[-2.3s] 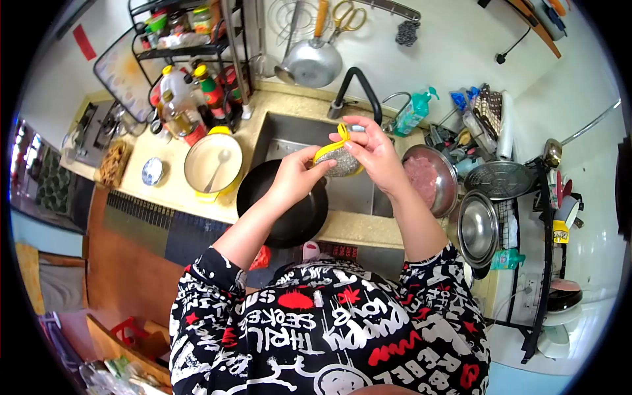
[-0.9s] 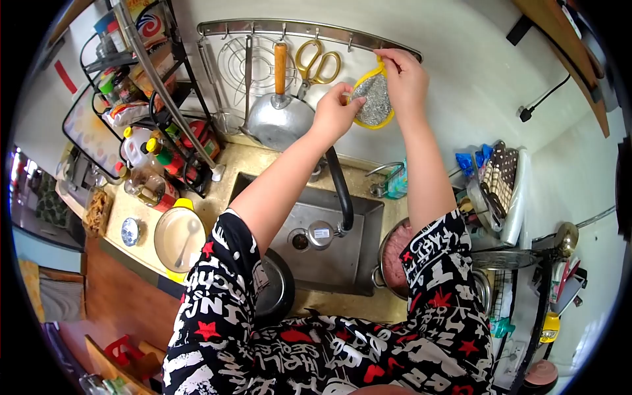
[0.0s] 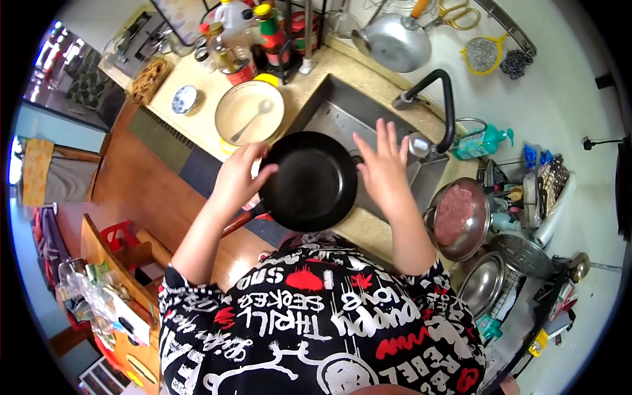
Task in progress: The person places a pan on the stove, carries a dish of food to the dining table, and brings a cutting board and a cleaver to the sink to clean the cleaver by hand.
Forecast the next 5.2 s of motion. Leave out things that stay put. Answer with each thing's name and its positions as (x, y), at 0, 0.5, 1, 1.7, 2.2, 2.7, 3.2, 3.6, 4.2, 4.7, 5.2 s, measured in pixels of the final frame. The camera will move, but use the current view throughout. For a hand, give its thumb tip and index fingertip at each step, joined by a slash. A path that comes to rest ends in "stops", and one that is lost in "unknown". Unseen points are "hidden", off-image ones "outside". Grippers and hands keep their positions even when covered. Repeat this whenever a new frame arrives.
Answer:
black frying pan with wooden handle: (307, 182) (312, 180) (347, 147) (132, 150) (92, 77) (149, 25) (155, 27) (147, 28) (144, 28) stops
left hand: (274, 171)/(266, 150) (249, 251)/(241, 246) (248, 291)/(242, 287) (116, 259)/(117, 239) (78, 125)/(80, 124) (119, 62)/(120, 62) (120, 60)/(126, 65) (121, 59)/(122, 53) (130, 60)/(129, 57) stops
right hand: (364, 160)/(361, 135) (293, 248)/(299, 252) (241, 292)/(268, 274) (116, 248)/(118, 238) (75, 119)/(78, 128) (116, 53)/(115, 61) (118, 55)/(121, 63) (110, 70)/(115, 70) stops

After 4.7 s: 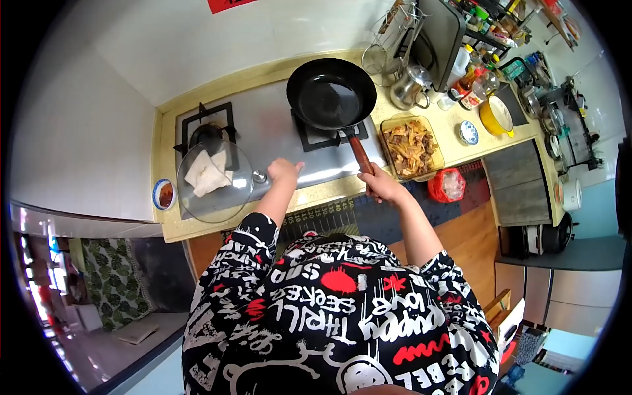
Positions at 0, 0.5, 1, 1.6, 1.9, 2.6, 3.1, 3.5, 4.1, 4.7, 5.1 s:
square glass dish of cooked food: (412, 147) (412, 147) (412, 147) (410, 147) (413, 147) (421, 145) (458, 195) (463, 298) outside outside outside
left hand: (304, 163)/(283, 171) (306, 164)/(283, 170) (323, 201)/(308, 213) (399, 165)/(387, 166) (404, 163)/(393, 169) (405, 131)/(398, 138) (449, 178)/(441, 186) (479, 271)/(470, 273) outside outside outside
right hand: (358, 175)/(363, 174) (358, 176)/(361, 173) (423, 207)/(413, 211) (435, 175)/(424, 184) (428, 176)/(425, 180) (457, 142)/(453, 147) (493, 201)/(488, 202) (483, 329)/(474, 330) outside outside outside

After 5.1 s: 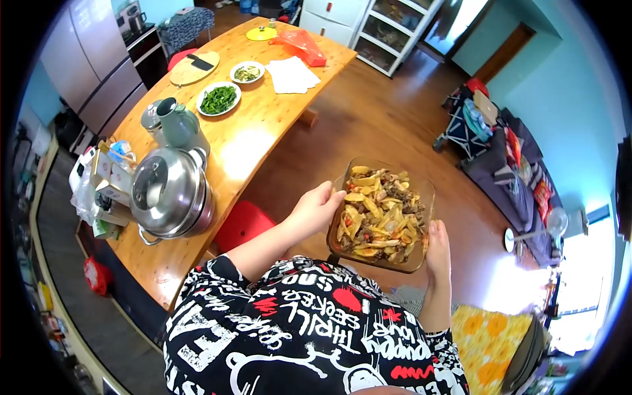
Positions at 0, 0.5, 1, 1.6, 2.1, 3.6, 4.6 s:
square glass dish of cooked food: (381, 215) (335, 117) (271, 133) (270, 123) (293, 88) stops
left hand: (342, 193)/(330, 202) (302, 114)/(299, 125) (244, 141)/(245, 149) (245, 127)/(245, 136) (274, 94)/(274, 101) (248, 89)/(247, 91) (249, 89)/(238, 94)
right hand: (433, 225)/(433, 219) (366, 91)/(368, 96) (282, 105)/(287, 108) (281, 96)/(287, 98) (303, 64)/(307, 66) (307, 62)/(306, 62) (252, 64)/(250, 67)

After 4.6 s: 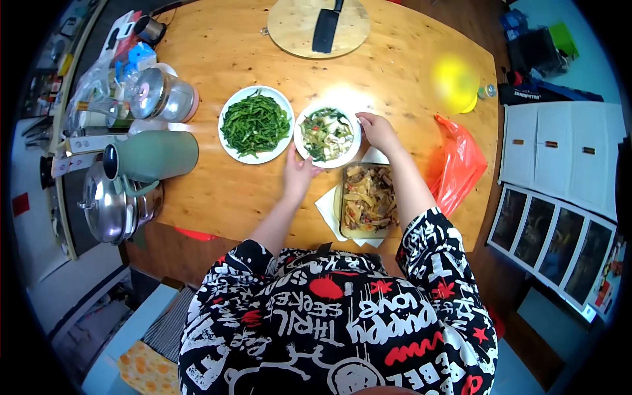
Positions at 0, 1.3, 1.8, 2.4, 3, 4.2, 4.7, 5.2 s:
square glass dish of cooked food: (368, 200) (368, 200) (374, 194) (342, 170) (344, 162) stops
white bowl of mixed vegetables: (327, 135) (347, 92) stops
white paper towels: (341, 203) (341, 203) (348, 218) (324, 199) (340, 187) stops
left hand: (310, 156)/(296, 141) (315, 187)/(309, 175) (322, 203)/(321, 202) (289, 172)/(291, 172) (274, 180)/(264, 172) (500, 234)/(502, 224) (523, 181)/(523, 173) (531, 99)/(529, 91)
right hand: (359, 119)/(354, 117) (429, 171)/(427, 160) (416, 180)/(409, 181) (388, 161)/(378, 160) (393, 154)/(381, 154) (532, 259)/(530, 254) (555, 186)/(552, 182) (552, 103)/(549, 100)

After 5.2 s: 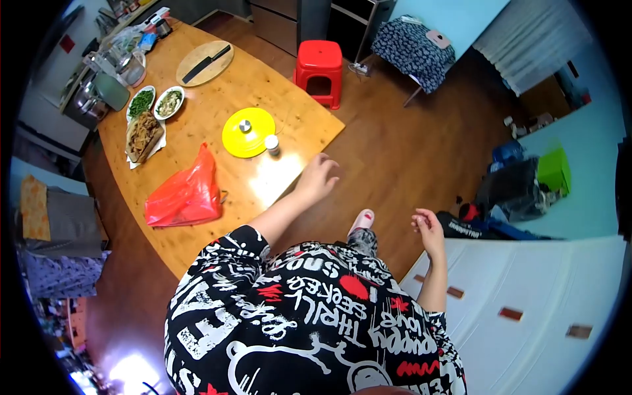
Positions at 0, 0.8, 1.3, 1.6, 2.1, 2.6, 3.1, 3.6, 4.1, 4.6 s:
red plastic stool: (319, 67) (319, 67) (314, 53) (313, 57) (286, 67) (265, 79) stops
left hand: (335, 179)/(335, 166) (299, 91)/(280, 85) (297, 75)/(270, 70) (297, 77)/(269, 69) (297, 78)/(269, 74) (289, 83)/(268, 75) (293, 68)/(267, 69) (257, 62)/(251, 65) (219, 50)/(220, 47) (222, 71)/(220, 75)
right hand: (419, 218)/(417, 211) (360, 60)/(355, 61) (327, 52)/(328, 52) (326, 47)/(329, 36) (299, 62)/(294, 53) (284, 54)/(283, 59) (212, 94)/(195, 96) (211, 96)/(212, 98) (230, 37)/(227, 37) (214, 44)/(206, 44)

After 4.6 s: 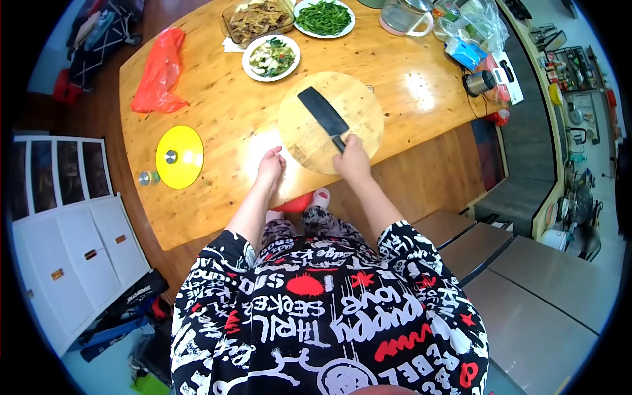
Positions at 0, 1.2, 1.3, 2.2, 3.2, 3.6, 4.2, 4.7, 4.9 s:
black cleaver: (324, 114) (390, 145) (392, 152) (448, 119) (441, 104) (445, 102) (476, 127) (541, 171) (554, 174)
round wooden cutting board: (331, 122) (345, 163) (347, 167) (417, 131) (411, 120) (415, 117) (452, 130) (528, 154) (545, 157)
left hand: (277, 152)/(281, 147) (300, 160)/(296, 138) (301, 156)/(300, 136) (388, 110)/(384, 101) (366, 67)/(368, 68) (348, 111)/(355, 110) (439, 131)/(435, 123) (530, 143)/(529, 138) (548, 145)/(547, 142)
right hand: (338, 153)/(346, 140) (374, 179)/(381, 179) (375, 185)/(382, 186) (440, 146)/(443, 150) (439, 130)/(443, 133) (440, 127)/(445, 132) (475, 155)/(479, 156) (534, 180)/(534, 185) (549, 181)/(549, 184)

